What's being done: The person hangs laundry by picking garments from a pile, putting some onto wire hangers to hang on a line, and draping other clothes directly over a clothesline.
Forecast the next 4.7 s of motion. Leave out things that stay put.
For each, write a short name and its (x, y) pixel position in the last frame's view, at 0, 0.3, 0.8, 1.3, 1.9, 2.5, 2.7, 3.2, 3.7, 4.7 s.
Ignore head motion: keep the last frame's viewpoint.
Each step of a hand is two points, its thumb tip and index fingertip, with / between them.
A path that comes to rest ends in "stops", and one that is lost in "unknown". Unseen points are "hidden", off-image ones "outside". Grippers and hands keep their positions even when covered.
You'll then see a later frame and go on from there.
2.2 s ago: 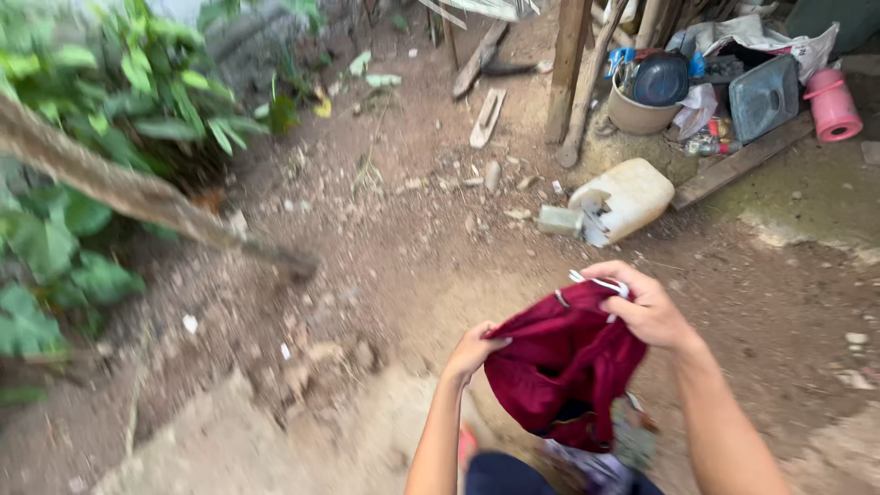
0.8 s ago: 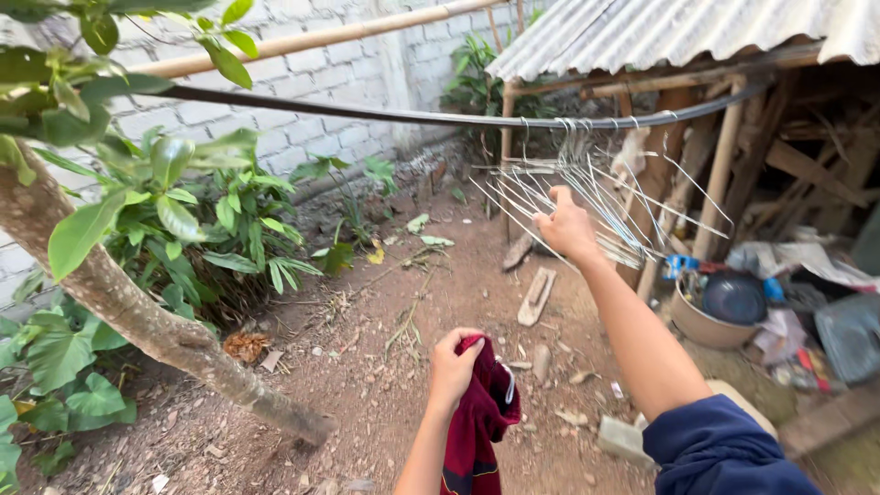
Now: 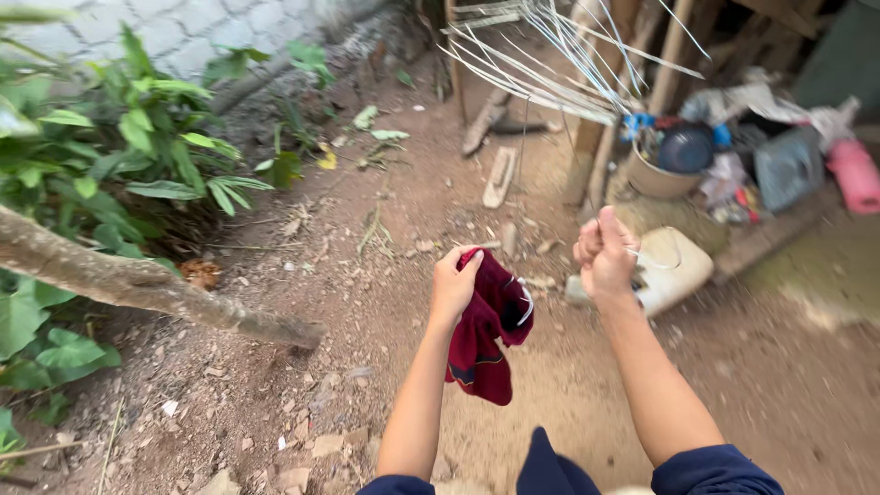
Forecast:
maroon shorts with yellow stripes: (485, 327) (519, 365) (612, 472) outside outside outside outside outside hidden outside
wire hanger: (619, 254) (595, 347) (634, 438) outside outside outside outside hidden hidden hidden
left hand: (480, 254)/(478, 250) (517, 299)/(524, 297) (597, 394)/(598, 381) outside outside outside outside unknown
right hand: (605, 214)/(589, 233) (605, 324)/(597, 357) (642, 448)/(640, 452) outside outside outside unknown

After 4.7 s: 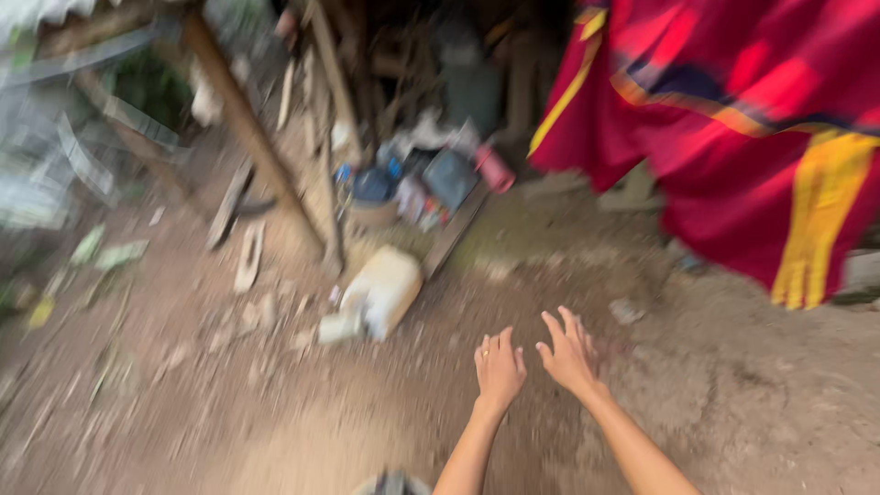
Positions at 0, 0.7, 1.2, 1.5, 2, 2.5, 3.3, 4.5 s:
olive green leggings: outside outside outside outside outside (355, 449) (299, 443) (306, 395)
left hand: (519, 346)/(508, 323) outside outside outside outside (261, 431)/(271, 404) (130, 428)/(141, 427) (128, 379)/(156, 387)
right hand: (540, 344)/(547, 309) outside outside outside outside (354, 447)/(346, 442) (275, 429)/(271, 406) (338, 387)/(329, 378)

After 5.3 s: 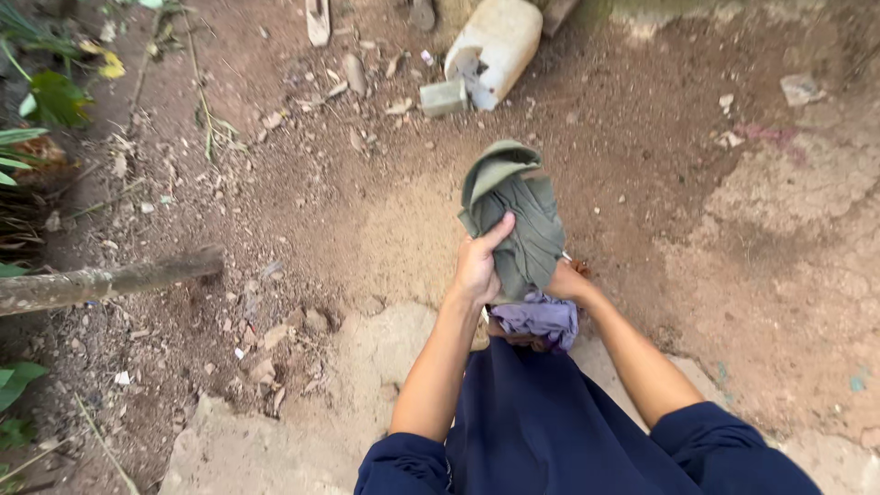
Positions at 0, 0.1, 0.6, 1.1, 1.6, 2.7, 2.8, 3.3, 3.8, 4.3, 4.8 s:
olive green leggings: (514, 223) (511, 231) (577, 280) (676, 279) (673, 267) (470, 251) (451, 241) (273, 324) (149, 459) outside outside
purple leggings: (536, 320) (536, 320) (536, 320) (536, 320) (546, 294) (394, 219) (340, 250) (155, 438) outside outside outside
left hand: (506, 218)/(513, 204) (499, 217)/(506, 206) (564, 272)/(572, 274) (555, 351)/(542, 343) (570, 338)/(560, 343) (320, 237)/(335, 207) (240, 275)/(256, 248) outside outside outside outside
right hand: (526, 278)/(525, 240) (552, 261)/(543, 245) (596, 315)/(625, 259) (691, 315)/(685, 289) (696, 289)/(698, 269) (436, 201)/(438, 167) (402, 191)/(398, 168) (176, 367)/(197, 367) (13, 482)/(21, 463) outside outside

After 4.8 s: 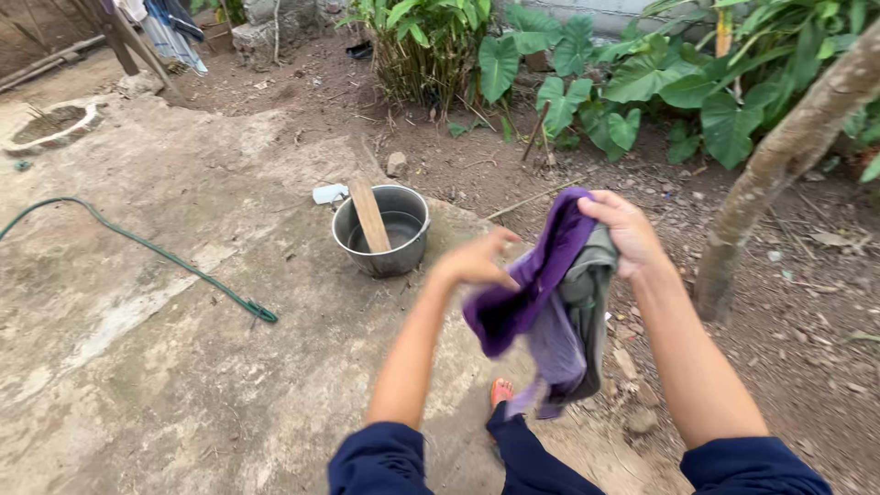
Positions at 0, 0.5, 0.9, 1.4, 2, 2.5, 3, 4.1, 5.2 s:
olive green leggings: (588, 302) (537, 233) (556, 191) (556, 168) (515, 142) (601, 45) (600, 77) (563, 60) (398, 60)
purple leggings: (536, 296) (477, 193) (458, 157) (461, 129) (462, 43) outside outside outside outside
left hand: (509, 278)/(514, 241) (487, 183)/(494, 179) (376, 123)/(385, 117) (386, 78)/(394, 79) (464, 47)/(451, 8) outside outside outside outside
right hand: (585, 201)/(580, 196) (507, 192)/(517, 177) (585, 113)/(588, 115) (580, 86)/(574, 79) (540, 36)/(572, 2) outside outside outside (431, 55)/(463, 8)

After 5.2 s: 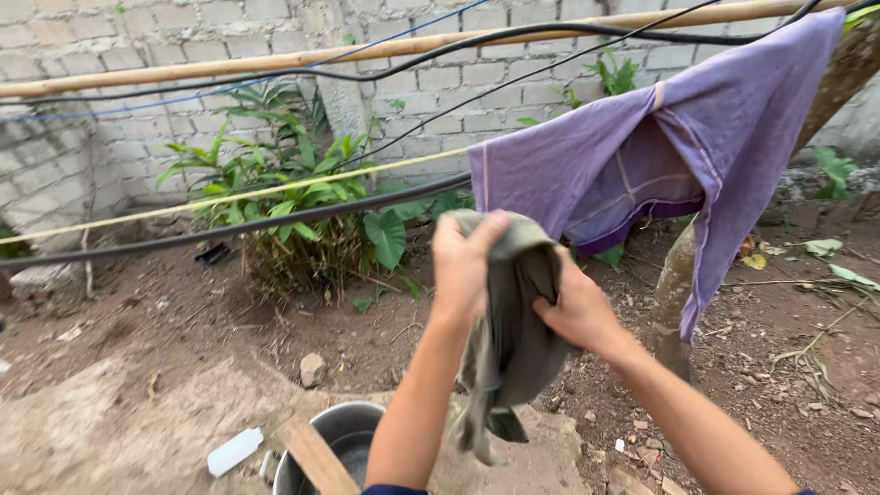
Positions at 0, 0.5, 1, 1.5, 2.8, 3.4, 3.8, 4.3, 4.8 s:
olive green leggings: (506, 323) (506, 346) (535, 378) (518, 364) (503, 207) (467, 253) (451, 243) (453, 231) (409, 257)
left hand: (500, 215)/(489, 218) (400, 254)/(371, 265) (413, 292)/(411, 289) (393, 283)/(394, 297) (361, 149)/(331, 93) (366, 241)/(336, 240) (314, 214)/(322, 223) (285, 211)/(271, 213) (395, 281)/(367, 257)
right hand: (531, 299)/(553, 243) (578, 288)/(579, 274) (596, 303)/(587, 279) (602, 279)/(606, 270) (588, 66)/(617, 22) (552, 159)/(577, 154) (563, 187)/(574, 197) (558, 140)/(573, 150) (527, 300)/(555, 270)

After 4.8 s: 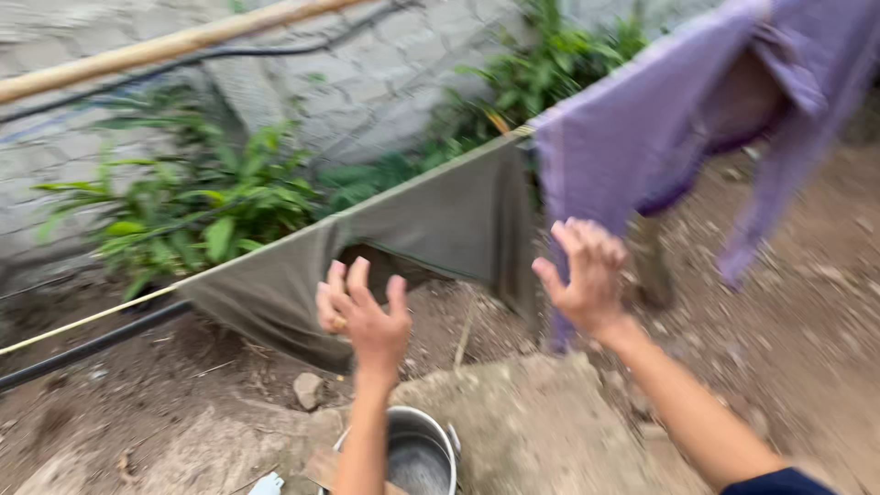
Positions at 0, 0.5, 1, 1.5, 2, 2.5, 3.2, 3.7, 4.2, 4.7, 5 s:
left hand: (400, 283)/(364, 267) (719, 441)/(699, 396) outside outside outside outside outside outside outside outside outside
right hand: (539, 268)/(561, 231) outside/(867, 481) outside outside outside outside outside outside outside outside outside

